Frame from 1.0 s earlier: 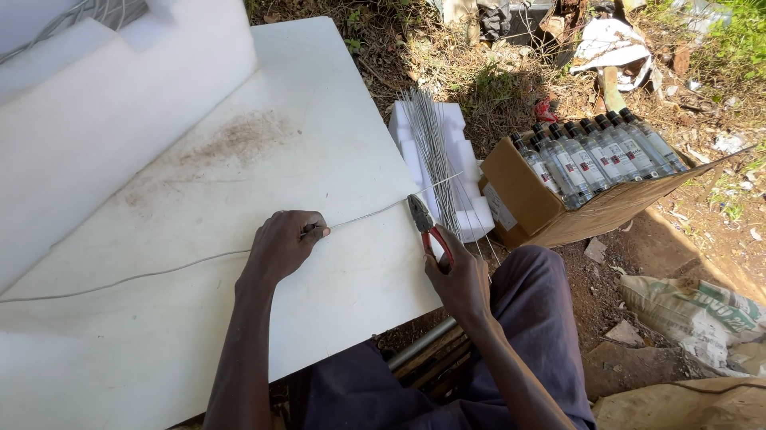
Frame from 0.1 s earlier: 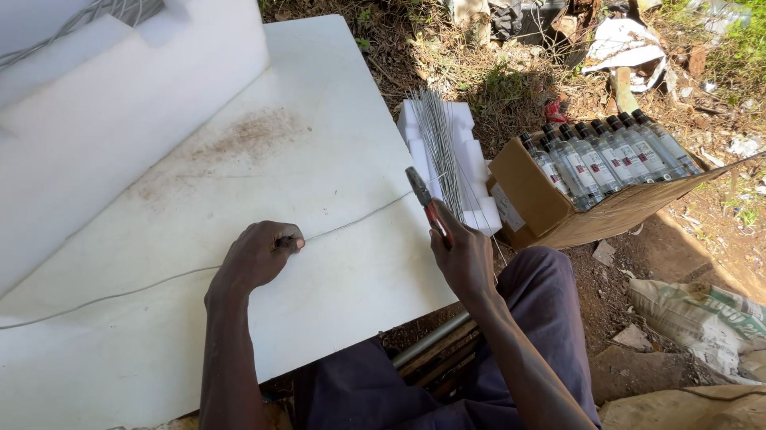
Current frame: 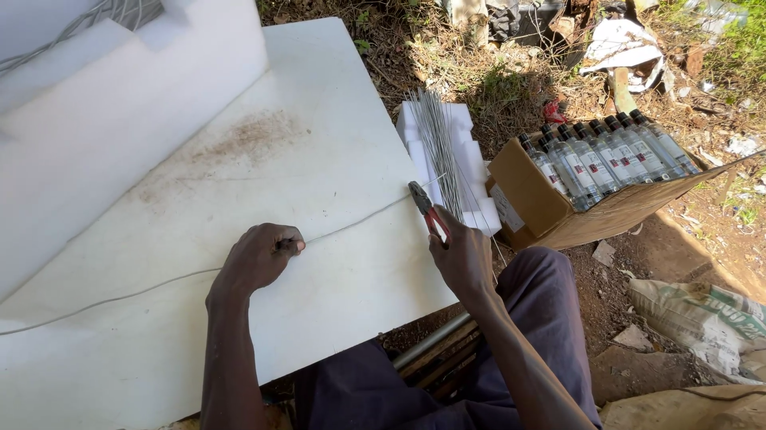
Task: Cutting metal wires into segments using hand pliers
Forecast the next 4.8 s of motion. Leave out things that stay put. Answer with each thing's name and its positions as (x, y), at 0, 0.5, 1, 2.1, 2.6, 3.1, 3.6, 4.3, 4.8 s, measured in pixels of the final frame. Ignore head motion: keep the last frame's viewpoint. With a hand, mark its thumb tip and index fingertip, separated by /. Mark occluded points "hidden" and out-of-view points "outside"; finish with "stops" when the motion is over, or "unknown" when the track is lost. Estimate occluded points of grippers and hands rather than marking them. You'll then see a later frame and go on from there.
red-handled pliers: (429, 214) (445, 229) (442, 230) (399, 225) (400, 237) (404, 241) stops
long metal wire: (213, 270) (285, 237) (304, 239) (318, 245) (309, 250) (302, 254) (320, 233) (313, 235) (311, 234)
left hand: (295, 248)/(300, 251) (347, 232)/(350, 228) (323, 237)/(325, 237) (341, 235)/(341, 241) (340, 236)/(342, 240) (302, 258)/(303, 256) (178, 270)/(142, 268) (175, 253)/(178, 255) (180, 277)/(194, 274)
right hand: (434, 241)/(434, 209) (438, 254)/(452, 227) (438, 254)/(453, 225) (413, 264)/(408, 228) (412, 272)/(408, 235) (415, 275)/(413, 238) (417, 273)/(415, 237) (418, 276)/(414, 239) (417, 267)/(412, 234)

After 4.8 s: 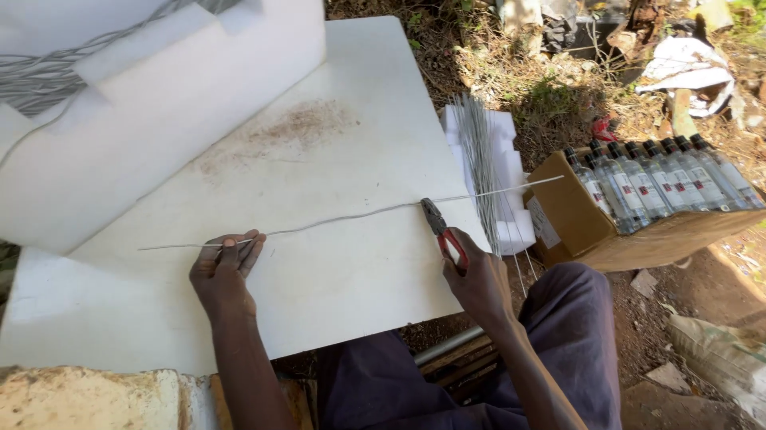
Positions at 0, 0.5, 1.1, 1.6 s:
red-handled pliers: (443, 234) (437, 219) (422, 223) (422, 230)
left hand: (231, 239)/(244, 238) (228, 239)/(242, 242) (233, 244)/(246, 247) (212, 249)/(216, 247)
right hand: (451, 260)/(450, 227) (442, 248)/(444, 214) (429, 256)/(427, 223) (430, 262)/(431, 231)

